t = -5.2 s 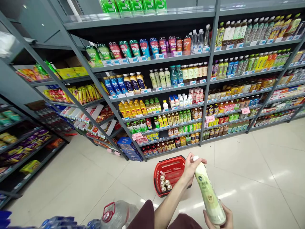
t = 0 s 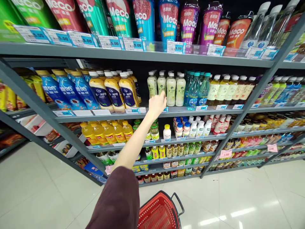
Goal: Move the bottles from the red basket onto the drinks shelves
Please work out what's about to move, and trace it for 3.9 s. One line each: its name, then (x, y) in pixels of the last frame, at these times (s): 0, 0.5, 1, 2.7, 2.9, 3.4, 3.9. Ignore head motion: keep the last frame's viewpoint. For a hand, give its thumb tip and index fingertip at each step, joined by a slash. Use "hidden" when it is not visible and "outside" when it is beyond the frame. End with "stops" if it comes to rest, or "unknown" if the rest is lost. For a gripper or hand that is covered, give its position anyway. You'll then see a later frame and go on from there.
pale green drink bottle with white cap: (162, 85) (165, 92) stops
red plastic shopping basket: (158, 214) (158, 214) (158, 214) (158, 214) (158, 214) (141, 227) (159, 225)

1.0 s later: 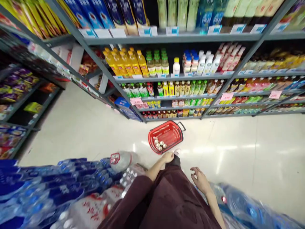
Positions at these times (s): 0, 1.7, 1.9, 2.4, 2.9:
left hand: (176, 157)/(173, 156) (122, 177)/(120, 178) (130, 173)/(128, 174) (157, 172)/(152, 169) (156, 167)/(152, 162)
right hand: (193, 175)/(189, 172) (157, 149)/(158, 148) (156, 147)/(158, 147) (163, 142)/(163, 141) (163, 147)/(165, 145)

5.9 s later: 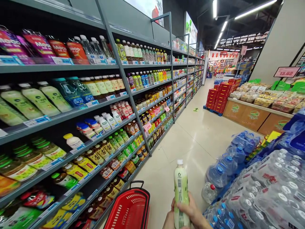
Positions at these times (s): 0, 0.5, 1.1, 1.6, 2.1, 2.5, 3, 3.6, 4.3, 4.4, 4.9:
pale green drink bottle with white cap: (181, 195) (190, 200) (196, 202) (194, 199) (194, 200) (192, 199) (184, 205) (191, 214) (193, 212) (194, 212) (185, 208)
left hand: (188, 213)/(185, 206) outside outside/(193, 216) outside/(185, 211) outside/(185, 211) outside/(182, 210) outside/(168, 211) outside outside outside outside
right hand: (177, 207)/(176, 195) (189, 202)/(183, 199) (197, 188)/(187, 182) (201, 179)/(191, 183) (199, 179)/(191, 186) (197, 180)/(188, 184) (188, 180)/(189, 179) (198, 180)/(194, 182) (200, 179)/(195, 180) (200, 178)/(194, 180) (192, 178)/(182, 175)

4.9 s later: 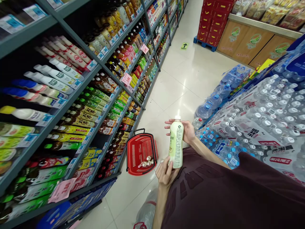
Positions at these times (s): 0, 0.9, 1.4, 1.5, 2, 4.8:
pale green drink bottle with white cap: (176, 142) (168, 146) (157, 152) (156, 150) (148, 148) hidden
left hand: (177, 164)/(173, 163) (174, 165)/(163, 156) (164, 154)/(151, 147) (165, 152)/(151, 145) (148, 145)/(138, 138) unknown
right hand: (181, 121)/(171, 121) (162, 139)/(164, 130) (156, 155)/(153, 144) (154, 155)/(153, 141) (150, 149)/(146, 138) unknown

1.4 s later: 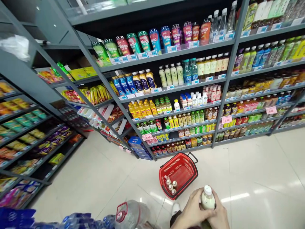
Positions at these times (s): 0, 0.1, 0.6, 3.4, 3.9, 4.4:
pale green drink bottle with white cap: (208, 202) (209, 200) (205, 187) hidden (166, 75) (166, 75)
left hand: (215, 218)/(208, 190) (217, 218)/(209, 188) (211, 187)/(208, 171) unknown
right hand: (204, 202)/(208, 188) (203, 199)/(210, 187) (206, 190)/(209, 176) unknown

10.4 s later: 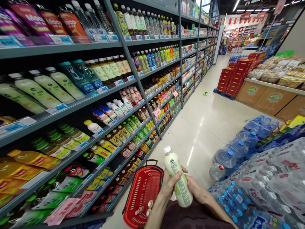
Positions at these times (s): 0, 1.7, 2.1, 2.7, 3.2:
pale green drink bottle with white cap: (178, 177) (149, 163) (163, 171) (176, 161) (165, 177)
left hand: (181, 171)/(181, 164) (141, 173)/(146, 156) (149, 170)/(170, 158) (170, 161)/(181, 155) (166, 173)/(154, 160)

